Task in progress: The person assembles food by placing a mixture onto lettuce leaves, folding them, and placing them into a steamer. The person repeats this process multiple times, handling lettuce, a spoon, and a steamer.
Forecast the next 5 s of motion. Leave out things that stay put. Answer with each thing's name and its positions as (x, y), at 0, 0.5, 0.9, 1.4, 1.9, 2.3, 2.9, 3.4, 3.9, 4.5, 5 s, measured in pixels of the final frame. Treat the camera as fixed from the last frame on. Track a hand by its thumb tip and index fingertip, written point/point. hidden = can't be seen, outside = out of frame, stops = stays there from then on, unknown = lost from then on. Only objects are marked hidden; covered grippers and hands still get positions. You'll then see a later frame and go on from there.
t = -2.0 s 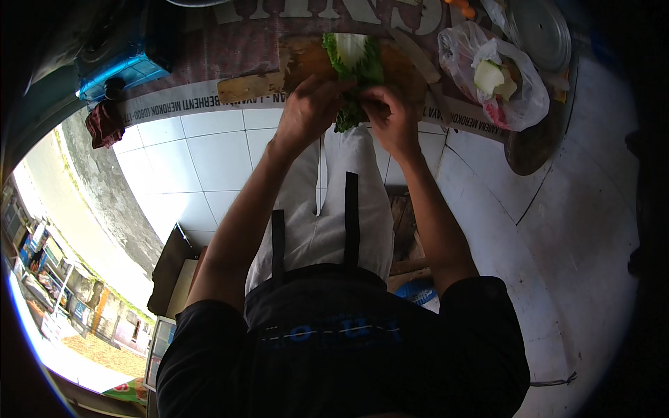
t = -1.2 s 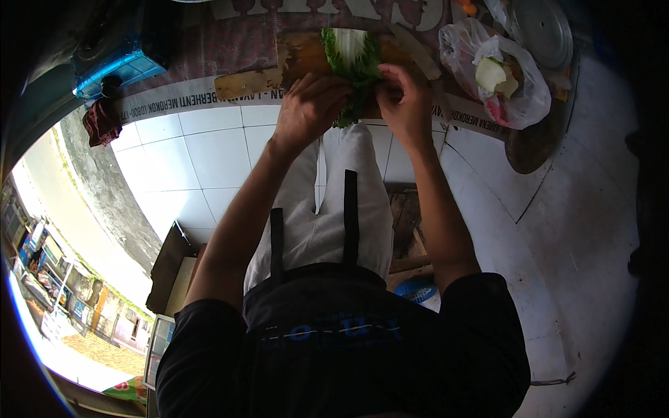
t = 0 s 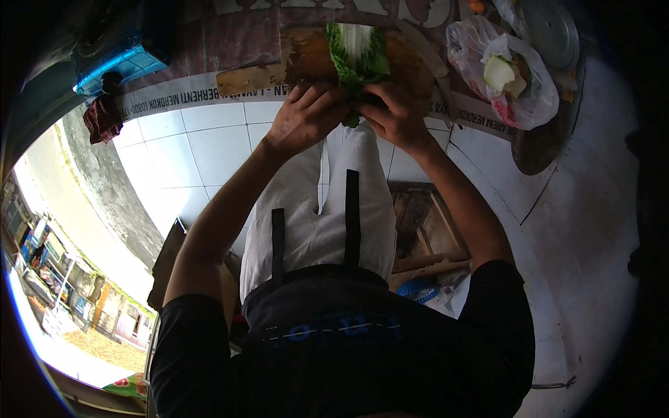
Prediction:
green lettuce leaf roll: (356, 65) (358, 58) (357, 57) (357, 57) (354, 58) (356, 54) (355, 49) stops
left hand: (337, 116)/(345, 107) (347, 103)/(349, 95) (348, 96)/(351, 88) (347, 100)/(355, 90) (348, 98)/(357, 87) (349, 94)/(358, 79) (357, 109)/(358, 77) (355, 96)/(353, 77) (351, 83)/(352, 66) (349, 86)/(353, 72) (349, 81)/(350, 41)
right hand: (366, 116)/(355, 105) (367, 106)/(367, 94) (368, 97)/(371, 86) (384, 87)/(383, 72) (373, 68)/(373, 59) (371, 72)/(376, 64) (365, 103)/(360, 88) (361, 92)/(366, 78) (365, 79)/(369, 69) (363, 62)/(369, 55) (360, 82)/(356, 64)

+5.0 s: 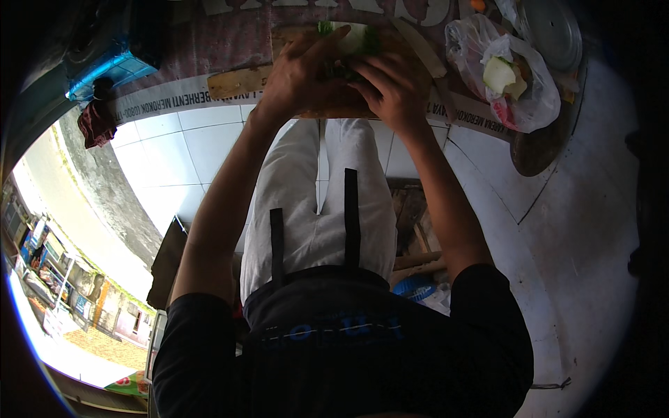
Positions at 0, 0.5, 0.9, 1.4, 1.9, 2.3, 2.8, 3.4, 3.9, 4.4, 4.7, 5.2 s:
green lettuce leaf roll: (350, 44) (346, 44) (342, 39) (340, 33) (342, 38) (346, 35) (348, 40) hidden hidden hidden hidden hidden
left hand: (344, 81)/(345, 41) (341, 74)/(334, 45) (335, 66)/(333, 48) (339, 68)/(345, 57) (343, 48)/(345, 30) (353, 49)/(347, 8) (356, 58)/(352, 26) (530, 334)/(583, 229) unknown
right hand: (355, 82)/(351, 64) (356, 68)/(357, 54) (356, 53)/(358, 45) (355, 44)/(357, 34) (352, 48)/(359, 31) (358, 43)/(358, 22) (358, 53)/(364, 31) (540, 315)/(610, 187) unknown

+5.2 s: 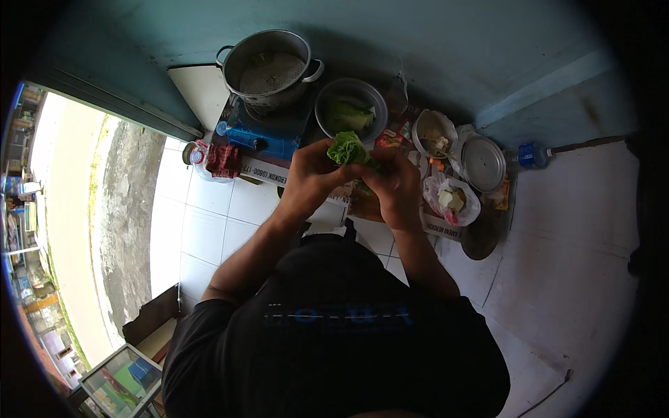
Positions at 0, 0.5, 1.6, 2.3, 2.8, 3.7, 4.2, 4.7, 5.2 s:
green lettuce leaf roll: (350, 152) (236, 108) hidden (235, 74) (235, 74) (235, 74) (235, 74) hidden hidden
left hand: (356, 170)/(354, 152) (246, 110)/(252, 108) (214, 140)/(218, 134) (225, 96)/(223, 82) (247, 88)/(236, 74) (246, 86)/(237, 73) (243, 90)/(237, 76) (247, 77)/(248, 61) (257, 78)/(259, 78)
right hand: (358, 171)/(364, 154) (254, 116)/(261, 106) (265, 68)/(266, 66) (296, 80)/(297, 78) (309, 95)/(308, 96) (303, 97)/(304, 99) (305, 93)/(304, 91) (307, 97)/(308, 99) (298, 93)/(298, 96)

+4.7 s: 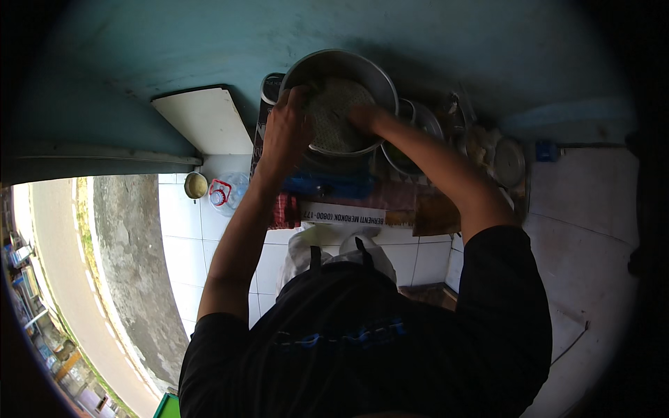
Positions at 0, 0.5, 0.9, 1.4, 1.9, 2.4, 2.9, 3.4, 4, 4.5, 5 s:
green lettuce leaf roll: hidden hidden hidden (317, 96) (337, 130) (348, 132) (340, 132) (305, 115) (334, 147) (369, 107) (361, 100)
left hand: (305, 115)/(305, 94) (294, 104)/(295, 103) (296, 104)/(297, 103) (309, 106)/(313, 89) (339, 128)/(335, 128) (357, 131)/(350, 123) (342, 128)/(337, 125) (296, 109)/(299, 105) (317, 154)/(317, 135) (358, 111)/(361, 95) (350, 94)/(356, 83)
right hand: (356, 121)/(355, 122) (348, 118)/(345, 120) (349, 120)/(345, 120) (350, 120)/(344, 119) (361, 111)/(359, 107) (357, 113)/(355, 108) (356, 112)/(353, 106) (357, 116)/(357, 113) (359, 131)/(347, 109) (360, 98)/(355, 89) (355, 94)/(351, 84)

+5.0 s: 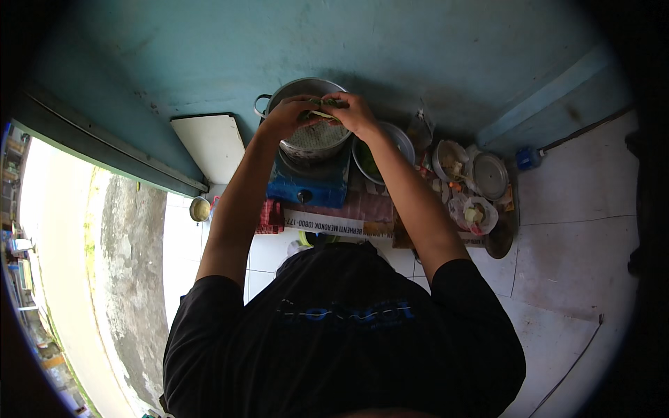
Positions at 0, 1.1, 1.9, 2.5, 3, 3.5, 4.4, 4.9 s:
green lettuce leaf roll: (323, 108) (330, 103) (331, 106) (329, 103) (325, 101) (317, 110) (317, 125) (321, 128)
left hand: (316, 105)/(322, 99) (313, 103)/(317, 88) (313, 100)/(320, 91) (311, 113)/(320, 102) (307, 116)/(313, 102) (297, 121)/(311, 108) (316, 132)/(317, 110) (314, 133)/(315, 115)
right hand: (321, 106)/(320, 101) (336, 103)/(329, 96) (341, 104)/(328, 98) (343, 97)/(328, 94) (335, 94)/(320, 98) (324, 97)/(314, 99) (325, 120)/(318, 113) (323, 124)/(319, 114)

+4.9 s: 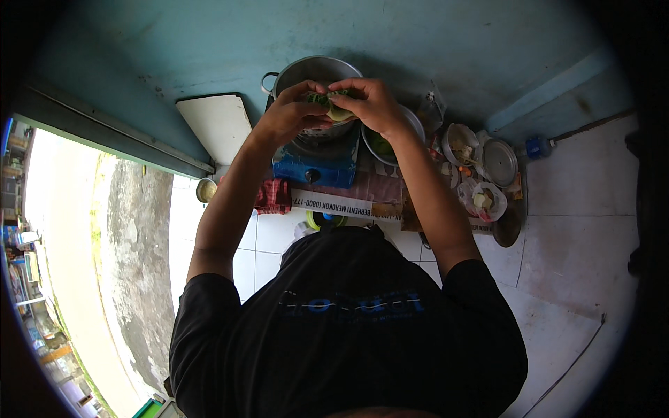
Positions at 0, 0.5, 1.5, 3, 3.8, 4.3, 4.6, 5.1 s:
green lettuce leaf roll: (330, 104) (326, 111) (330, 101) (324, 100) (363, 113) (415, 206) stops
left hand: (323, 109)/(324, 92) (326, 116)/(324, 96) (318, 113)/(324, 95) (321, 97)/(326, 80) (348, 121)/(365, 104) (419, 203)/(410, 192) (413, 211)/(407, 198) (412, 209)/(406, 207)
right hand: (332, 100)/(328, 91) (329, 102)/(326, 93) (354, 101)/(346, 83) (333, 91)/(325, 83) (428, 167)/(427, 155) (457, 239)/(469, 226) (447, 226)/(456, 214) (449, 228)/(454, 216)

